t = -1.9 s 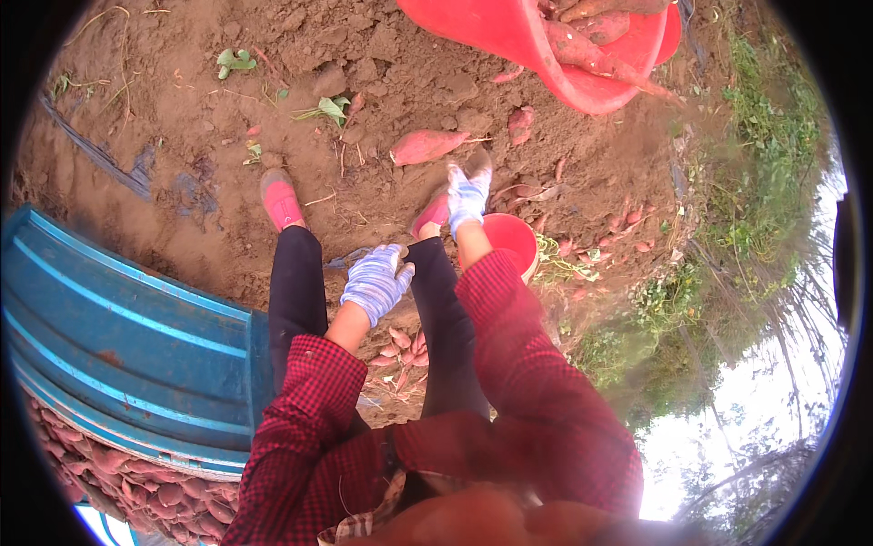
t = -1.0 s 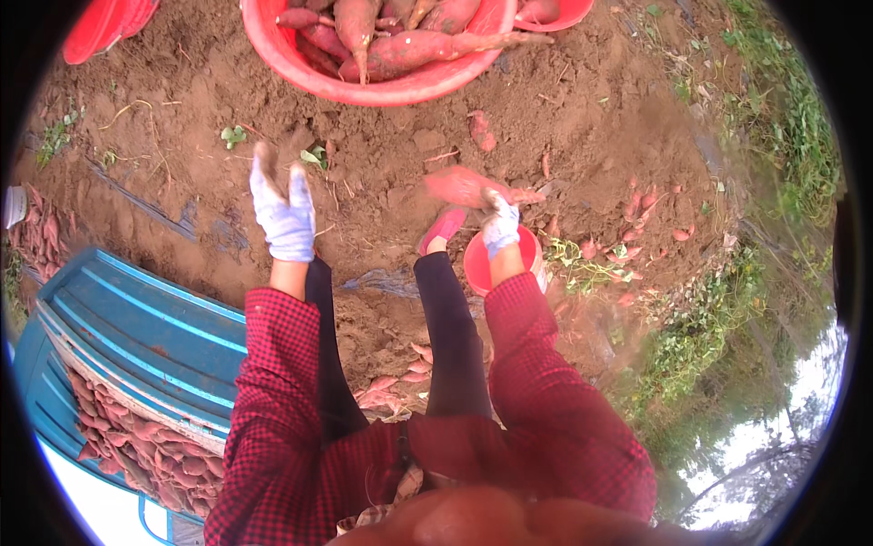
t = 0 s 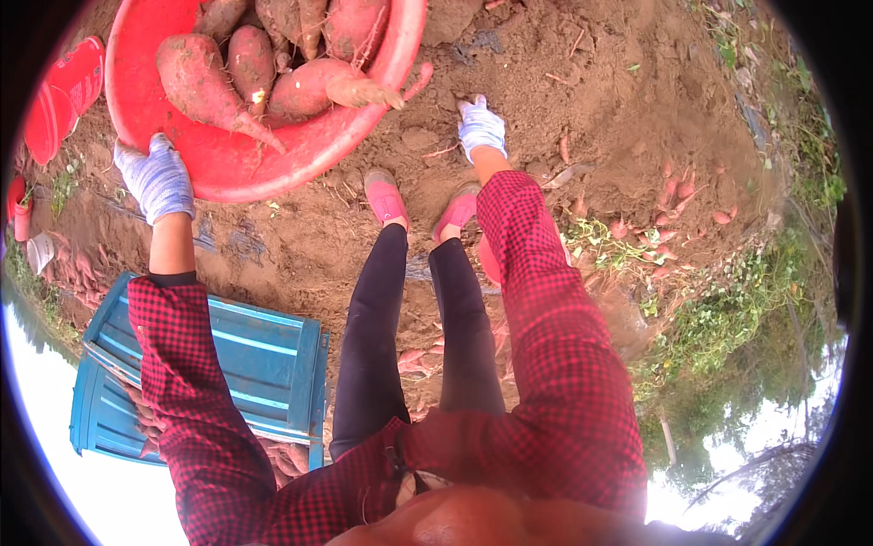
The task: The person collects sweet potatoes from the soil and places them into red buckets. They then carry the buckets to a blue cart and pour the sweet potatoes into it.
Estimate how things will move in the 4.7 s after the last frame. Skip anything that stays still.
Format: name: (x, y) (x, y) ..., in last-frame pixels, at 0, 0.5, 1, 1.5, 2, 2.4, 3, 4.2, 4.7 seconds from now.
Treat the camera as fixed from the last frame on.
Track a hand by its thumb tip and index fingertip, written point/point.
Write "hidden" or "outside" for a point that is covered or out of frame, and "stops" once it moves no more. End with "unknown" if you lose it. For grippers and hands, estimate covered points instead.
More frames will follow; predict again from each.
large red tub: (262, 85) (268, 44) (272, 51) (267, 60) (260, 56) (264, 66) (274, 52) (280, 45) (254, 37)
medium red bucket with wire handle: outside outside outside outside outside outside outside (575, 72) (570, 72)
large tapered sweet potato: (202, 85) (234, 77) (232, 81) (221, 95) (215, 95) (211, 99) (227, 86) (230, 79) (212, 73)
pink sweet potato: (508, 119) (557, 114) (261, 31) (256, 40) (250, 44) (248, 44) (255, 22) (264, 29) (245, 23)
slender sweet potato: hidden hidden hidden hidden (458, 69) (442, 64) (322, 69) (272, 95) (260, 86)
left hand: (156, 132)/(121, 137) (179, 126)/(141, 130) (177, 131)/(141, 134) (168, 139)/(130, 146) (168, 139)/(129, 148) (167, 142)/(130, 149) (176, 135)/(138, 141) (179, 128)/(143, 131) (167, 121)/(140, 124)
right hand: (463, 123)/(464, 103) (584, 172)/(595, 142) (471, 75)/(474, 61) (400, 70)/(426, 74) (459, 82)/(467, 79) (431, 70)/(453, 66) (497, 22)/outside (539, 163)/(544, 140) (512, 145)/(523, 122)

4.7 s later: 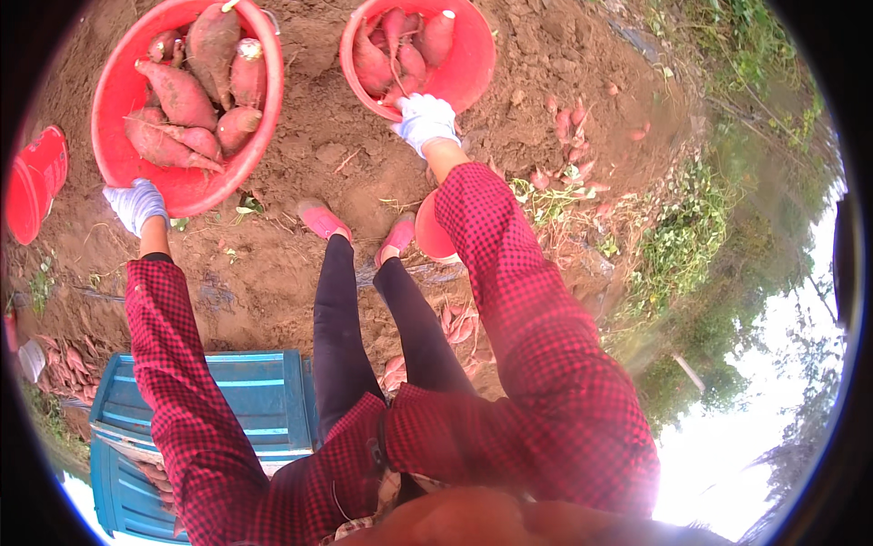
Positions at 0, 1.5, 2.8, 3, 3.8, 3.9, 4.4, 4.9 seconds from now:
large red tub: (187, 104) (263, 112) stops
medium red bucket with wire handle: (417, 55) (381, 44) (389, 54) (387, 60) (432, 87) stops
small red bucket: (435, 228) (529, 250) (551, 218) stops
large muddy sweet potato: hidden hidden hidden hidden (441, 194) (443, 197) (545, 121) (440, 73)
left hand: (133, 180)/(112, 187) (429, 86)/(415, 64) (445, 104)/(434, 91) (446, 108)/(436, 93) (484, 229)/(481, 213) (474, 253)/(471, 242) (481, 241)/(472, 233) (480, 244)/(470, 236)
right hand: (394, 127)/(398, 107) (532, 281)/(527, 281) (470, 146)/(465, 140) (431, 167)/(426, 151) (429, 208)/(455, 196) (434, 208)/(457, 200) (533, 151)/(552, 105) (435, 135)/(440, 128)

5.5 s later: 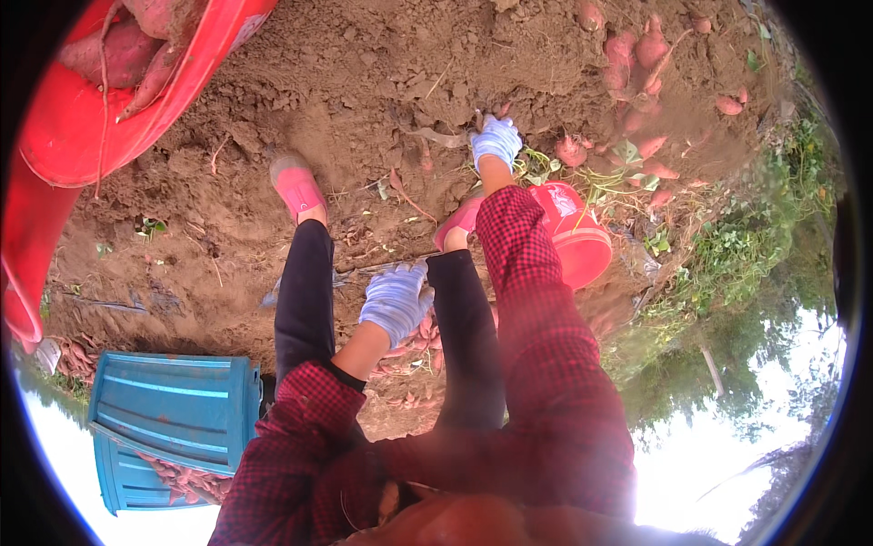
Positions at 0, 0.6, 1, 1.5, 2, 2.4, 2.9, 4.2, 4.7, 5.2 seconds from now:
plump sweet potato: (499, 120) (516, 178) hidden (106, 33) (106, 33) (106, 33) (106, 33) hidden hidden hidden
long-tailed sweet potato: hidden hidden (695, 124) (624, 50) (609, 94) outside outside hidden hidden hidden
bunch of sweet potatoes on a stem: (638, 61) (638, 61) (638, 61) (638, 61) (638, 61) (638, 61) (626, 54) (550, 482) hidden hidden
left hand: (428, 292)/(419, 265) (441, 247)/(426, 225) (424, 235)/(436, 219) (440, 253)/(425, 225) (446, 257)/(432, 228) (445, 253)/(431, 224) (442, 255)/(428, 228) (446, 540)/(449, 471) unknown
right hand: (474, 135)/(489, 124) (582, 231)/(580, 190) (137, 166)/(81, 69) (608, 46)/(629, 33) (602, 120)/(635, 92) (455, 13)/outside (610, 74)/(657, 90) (601, 458)/(645, 432) unknown

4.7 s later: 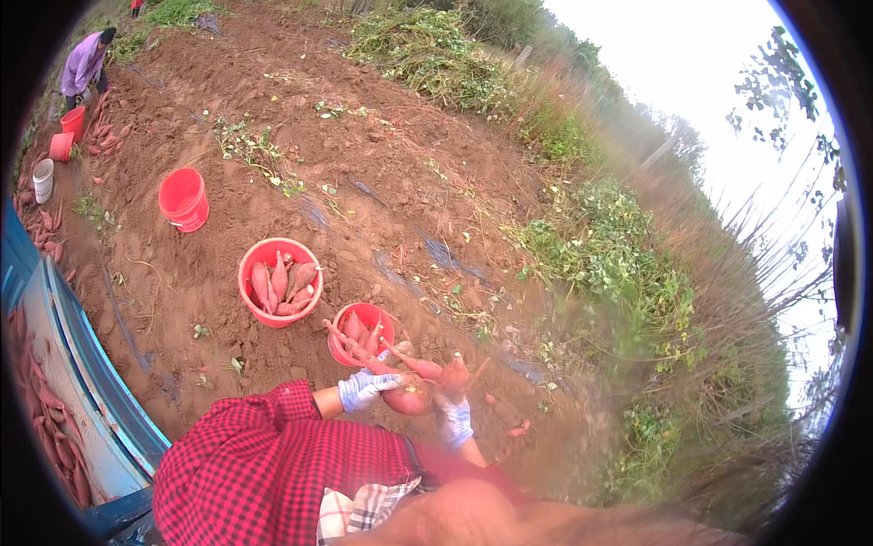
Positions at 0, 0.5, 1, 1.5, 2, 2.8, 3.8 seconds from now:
bunch of sweet potatoes on a stem: (417, 382) (387, 357) (399, 369) (413, 395) (406, 380) (325, 323) (300, 303)
left hand: (402, 380)/(408, 360) (370, 347)/(374, 326) (359, 359)/(363, 338) (388, 392)/(392, 372) (376, 376)/(382, 356) (294, 315)/(305, 299) (262, 294)/(274, 284)
right hand: (419, 395)/(421, 380) (408, 362)/(412, 350) (410, 352)/(413, 333) (423, 377)/(415, 368) (419, 372)/(412, 365) (346, 322)/(357, 310) (331, 301)/(335, 293)

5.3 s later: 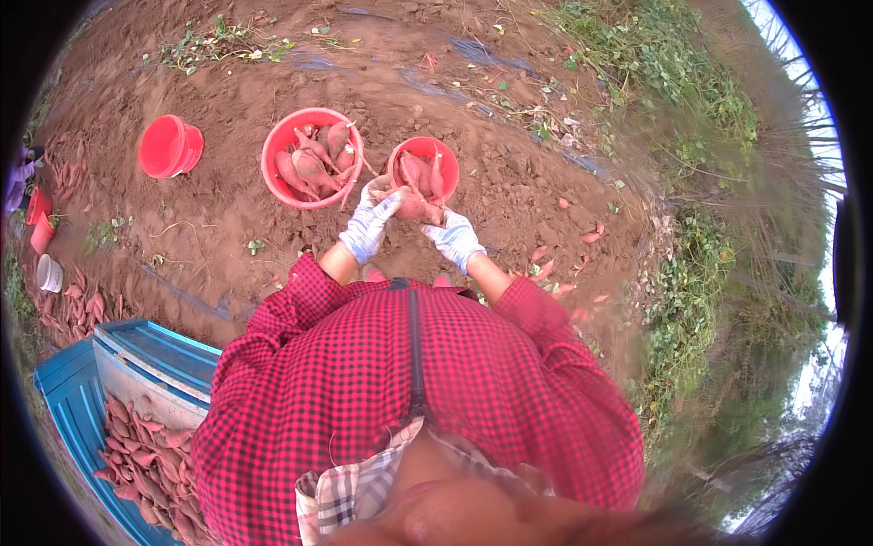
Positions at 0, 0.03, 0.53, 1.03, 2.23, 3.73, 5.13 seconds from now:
medium red bucket with wire handle: (423, 169) (423, 169) (423, 169) (423, 169) (423, 169) (459, 206) (176, 458)
bunch of sweet potatoes on a stem: (411, 206) (410, 209) (376, 213) (371, 229) hidden hidden hidden
left hand: (385, 193)/(377, 176) (392, 195)/(384, 180) (354, 186)/(342, 190) (354, 196)/(358, 196) (336, 389)/(331, 391) (390, 395)/(392, 391) (186, 436)/(186, 448)
right hand: (426, 223)/(432, 214) (416, 226)/(422, 215) (384, 234)/(402, 221) (396, 253)/(412, 242) (476, 196)/(487, 189) (492, 198)/(497, 191) (168, 447)/(166, 434)

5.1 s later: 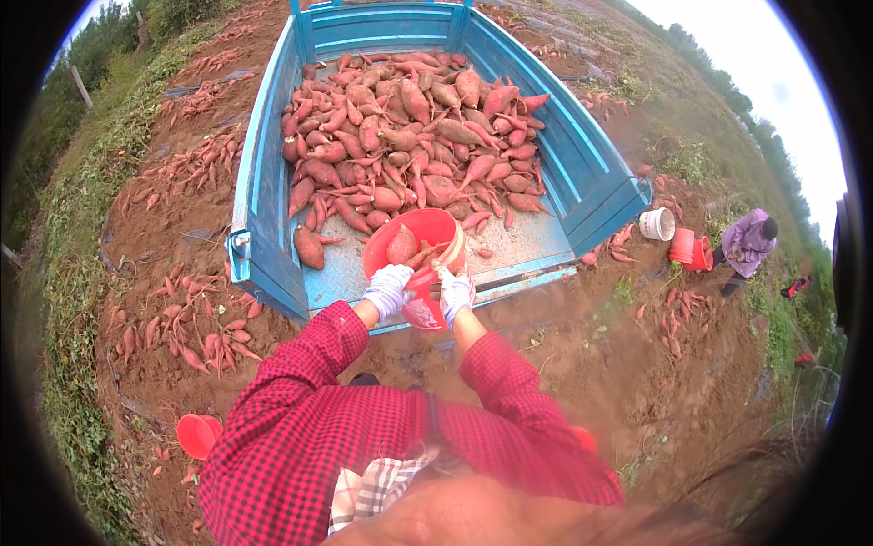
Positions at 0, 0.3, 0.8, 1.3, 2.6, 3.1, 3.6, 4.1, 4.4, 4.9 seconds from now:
medium red bucket with wire handle: (416, 262) (424, 264) (440, 270) (480, 278) (482, 155) (383, 318) (294, 478) (343, 525) (318, 531) (198, 508)
left hand: (411, 295)/(409, 276) (424, 290)/(419, 265) (453, 291)/(455, 269) (469, 252)/(463, 235) (392, 149)/(410, 146) (357, 357)/(366, 352) (296, 480)/(303, 471) (331, 534)/(332, 528) (317, 536)/(317, 527) (214, 505)/(218, 500)
right hand: (432, 263)/(441, 268) (473, 293)/(475, 293) (470, 312)/(453, 323) (528, 303)/(528, 308) (516, 217)/(524, 202) (468, 324)/(468, 318) (407, 333)/(405, 329) (329, 357)/(330, 351) (290, 379)/(289, 372) (194, 434)/(192, 423)

